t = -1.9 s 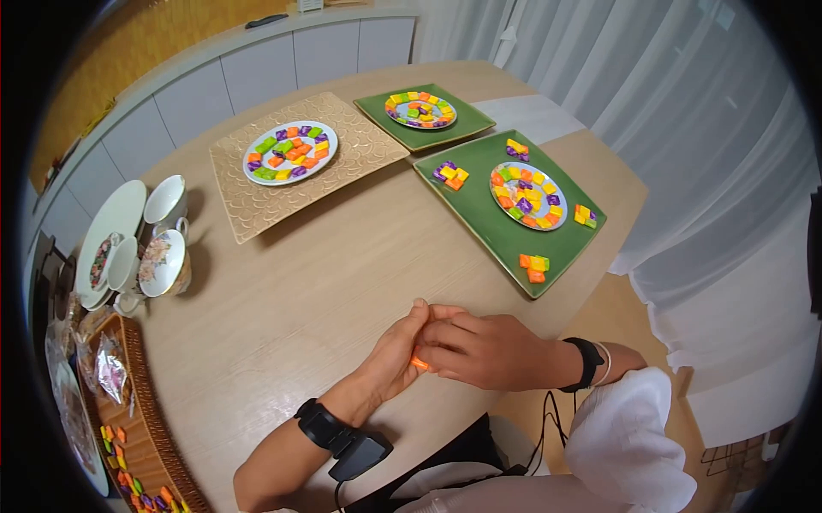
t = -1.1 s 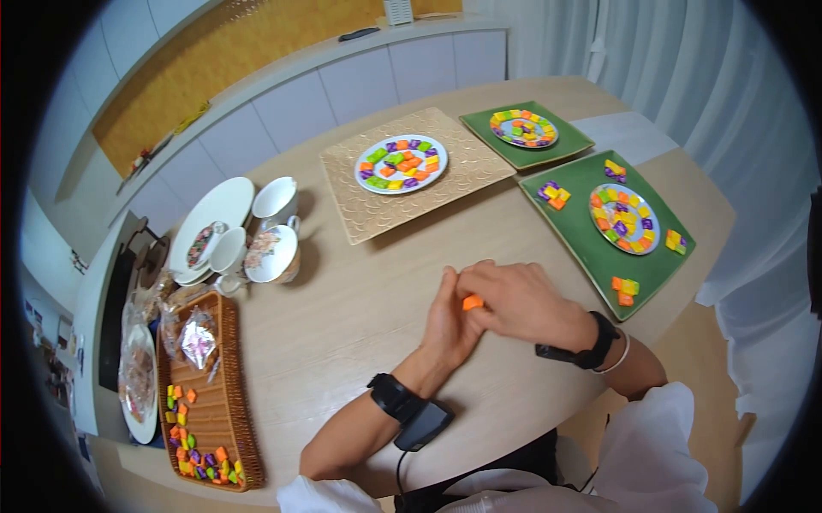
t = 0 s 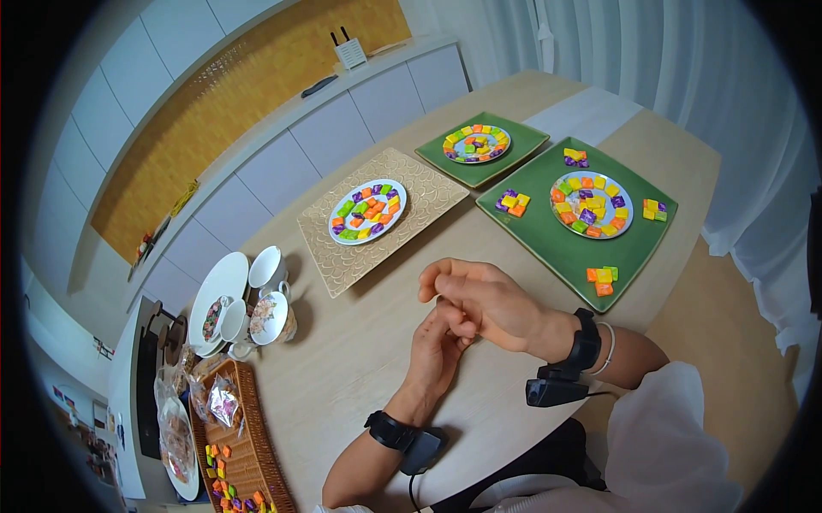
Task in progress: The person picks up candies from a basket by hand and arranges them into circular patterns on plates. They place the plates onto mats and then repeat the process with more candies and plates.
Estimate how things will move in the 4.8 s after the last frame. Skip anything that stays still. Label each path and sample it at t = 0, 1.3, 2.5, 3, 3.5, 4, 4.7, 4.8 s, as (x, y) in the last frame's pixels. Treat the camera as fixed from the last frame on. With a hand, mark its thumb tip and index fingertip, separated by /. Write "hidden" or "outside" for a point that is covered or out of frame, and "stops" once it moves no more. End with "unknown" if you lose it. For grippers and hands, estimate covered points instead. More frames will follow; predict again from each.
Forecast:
orange wrapped candy: hidden (430, 315) (548, 214) (547, 245) stops
left hand: (448, 311)/(460, 311) (419, 302)/(439, 303) (430, 302)/(444, 294) (433, 302)/(448, 296) (435, 304)/(450, 296) (458, 311)/(471, 311) (218, 434)/(214, 431) (215, 440)/(210, 438)
right hand: (437, 285)/(421, 288) (432, 315)/(422, 305) (550, 231)/(546, 222) (553, 241)/(548, 231) (546, 235)/(540, 220) (516, 406)/(513, 402) (524, 407)/(524, 407) (526, 406)/(527, 407)

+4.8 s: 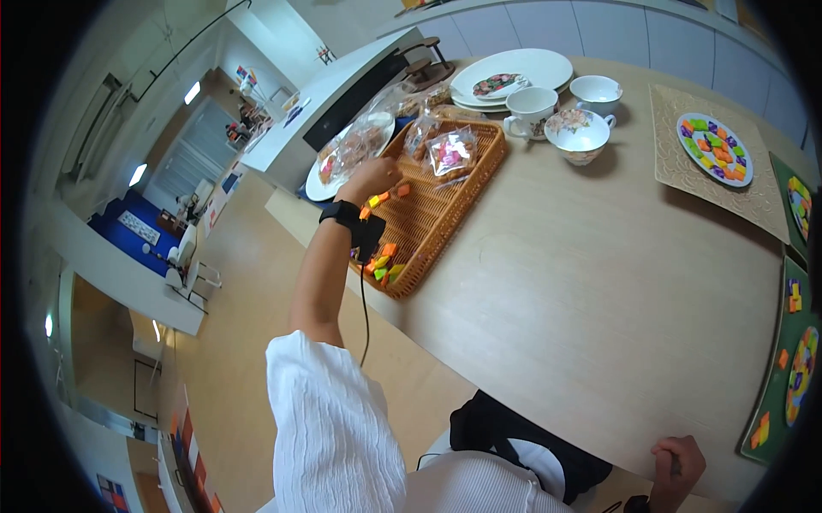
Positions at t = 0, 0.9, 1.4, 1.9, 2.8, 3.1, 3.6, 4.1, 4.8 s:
purple wrapped candy: hidden hidden hidden hidden hidden hidden (680, 404) (681, 409) (662, 388)
yellow wrapped candy: hidden hidden hidden hidden hidden hidden (689, 392) (683, 401) (692, 375)
bunch of orange wrapped candies: hidden (379, 207) hidden hidden hidden (733, 374) (706, 364) (712, 368) (694, 352)
left hand: (402, 174)/(397, 169) (381, 219)/(384, 205) (377, 230)/(377, 219) (382, 180)/(378, 185) (743, 390)/(762, 390) (747, 386)/(755, 391) (724, 375)/(727, 387) (722, 385)/(732, 391) (718, 335)/(725, 342)
right hand: (666, 444)/(664, 443) (665, 439)/(661, 438) (663, 441)/(661, 438) (658, 444)/(658, 439) (751, 394)/(743, 379) unknown

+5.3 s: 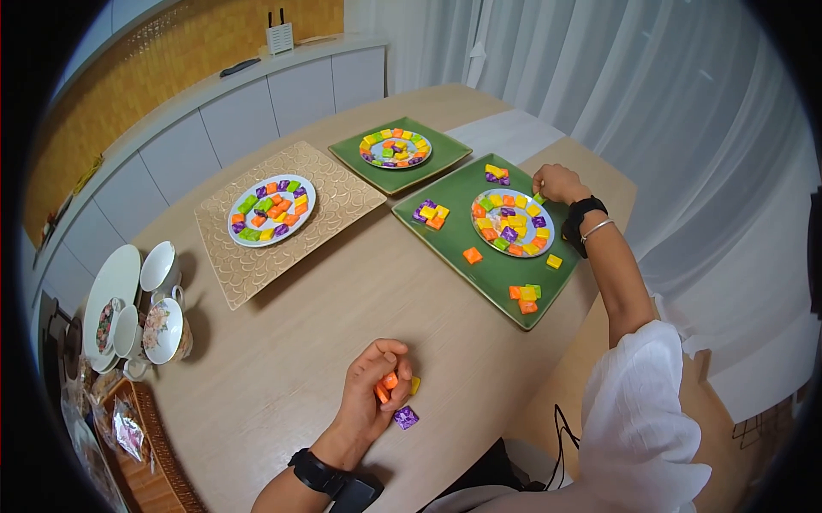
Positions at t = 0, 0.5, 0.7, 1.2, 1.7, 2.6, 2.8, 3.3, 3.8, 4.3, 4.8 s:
purple wrapped candy: (406, 417) (406, 417) (397, 415) (457, 179) hidden hidden hidden (467, 193) stops
yellow wrapped candy: (415, 385) (415, 385) (415, 385) (409, 389) (411, 388) (413, 387) (396, 377) (354, 349) hidden hidden hidden
bunch of orange wrapped candies: (387, 385) (347, 365) (351, 367) hidden hidden hidden (380, 374) (346, 367) hidden hidden hidden
left hand: (390, 355)/(401, 350) (342, 332)/(354, 325) (349, 334)/(361, 327) (425, 395)/(419, 372) (419, 395)/(418, 373) (422, 396)/(422, 378) (406, 372)/(416, 366) (344, 323)/(364, 329) (430, 295)/(429, 303) (471, 259)/(454, 247) (474, 256)/(457, 248)
right hand: (545, 193)/(540, 192) (437, 334)/(421, 326) (418, 428)/(399, 423) (461, 190)/(452, 178) (459, 186)/(459, 185) (455, 188)/(454, 180) (424, 232)/(421, 223) (453, 434)/(446, 427) (464, 416)/(462, 407) (471, 422)/(468, 410) (470, 419)/(469, 409)

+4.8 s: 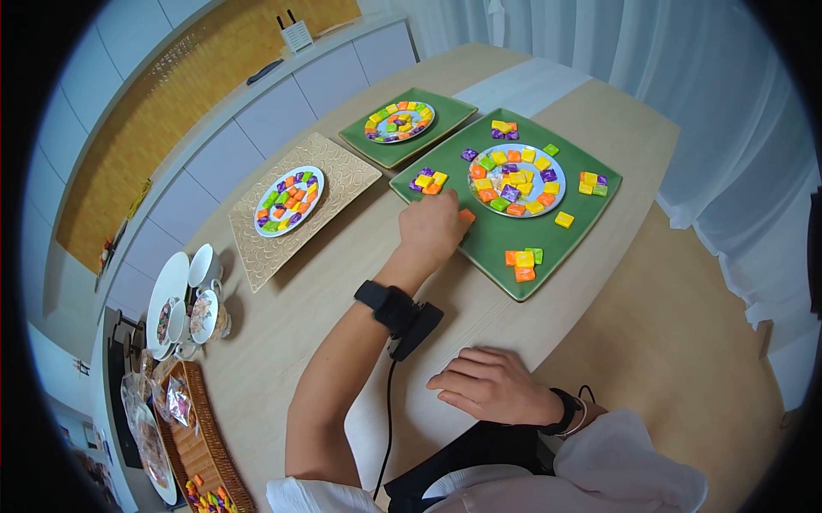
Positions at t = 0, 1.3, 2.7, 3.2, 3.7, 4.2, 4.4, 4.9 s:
yellow wrapped candy: hidden (355, 410) (312, 408) (326, 409) (320, 408) (339, 411) stops
left hand: (466, 221)/(449, 215) (344, 372)/(380, 390) (301, 361)/(337, 389) (316, 362)/(344, 388) (311, 365)/(337, 386) (345, 382)/(358, 387) (342, 382)/(353, 389) (337, 375)/(360, 388)
right hand: (442, 396)/(439, 385) (359, 370)/(346, 370) (297, 354)/(294, 372) (299, 353)/(303, 372) (292, 357)/(304, 378) (294, 364)/(303, 373) stops

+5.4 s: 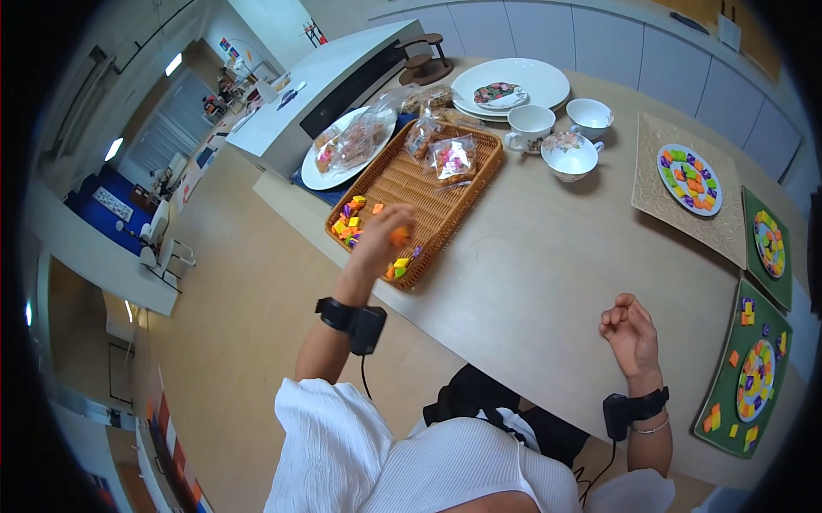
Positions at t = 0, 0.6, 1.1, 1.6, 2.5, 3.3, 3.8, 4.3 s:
clear snack bag with pink label: (453, 159) (453, 159) (454, 157) (456, 147) (565, 143) (573, 145) (584, 148) (584, 151)
left hand: (409, 216)/(417, 214) (397, 213)/(392, 203) (454, 167)/(429, 144) (452, 144)/(440, 138) (557, 152)/(538, 137) (573, 147)/(562, 140) (569, 143)/(566, 146) (555, 157)/(545, 153)
right hand: (631, 306)/(619, 301) (633, 308)/(621, 303) (626, 310)/(616, 306) (620, 312)/(610, 308) (614, 315)/(604, 312) (613, 316)/(601, 313) stops

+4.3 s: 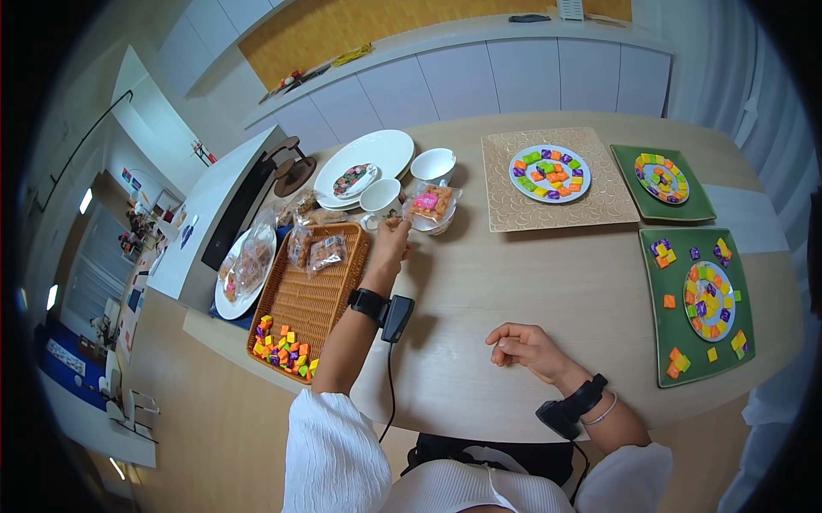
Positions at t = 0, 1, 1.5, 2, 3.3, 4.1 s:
clear snack bag with pink label: (432, 204) (432, 204) (441, 196) (310, 249) (318, 270) (318, 270)
left hand: (408, 221)/(401, 221) (414, 221)/(400, 195) (431, 201)/(436, 185) (316, 242)/(312, 239) (510, 448)/(510, 442) (361, 503)/(409, 464)

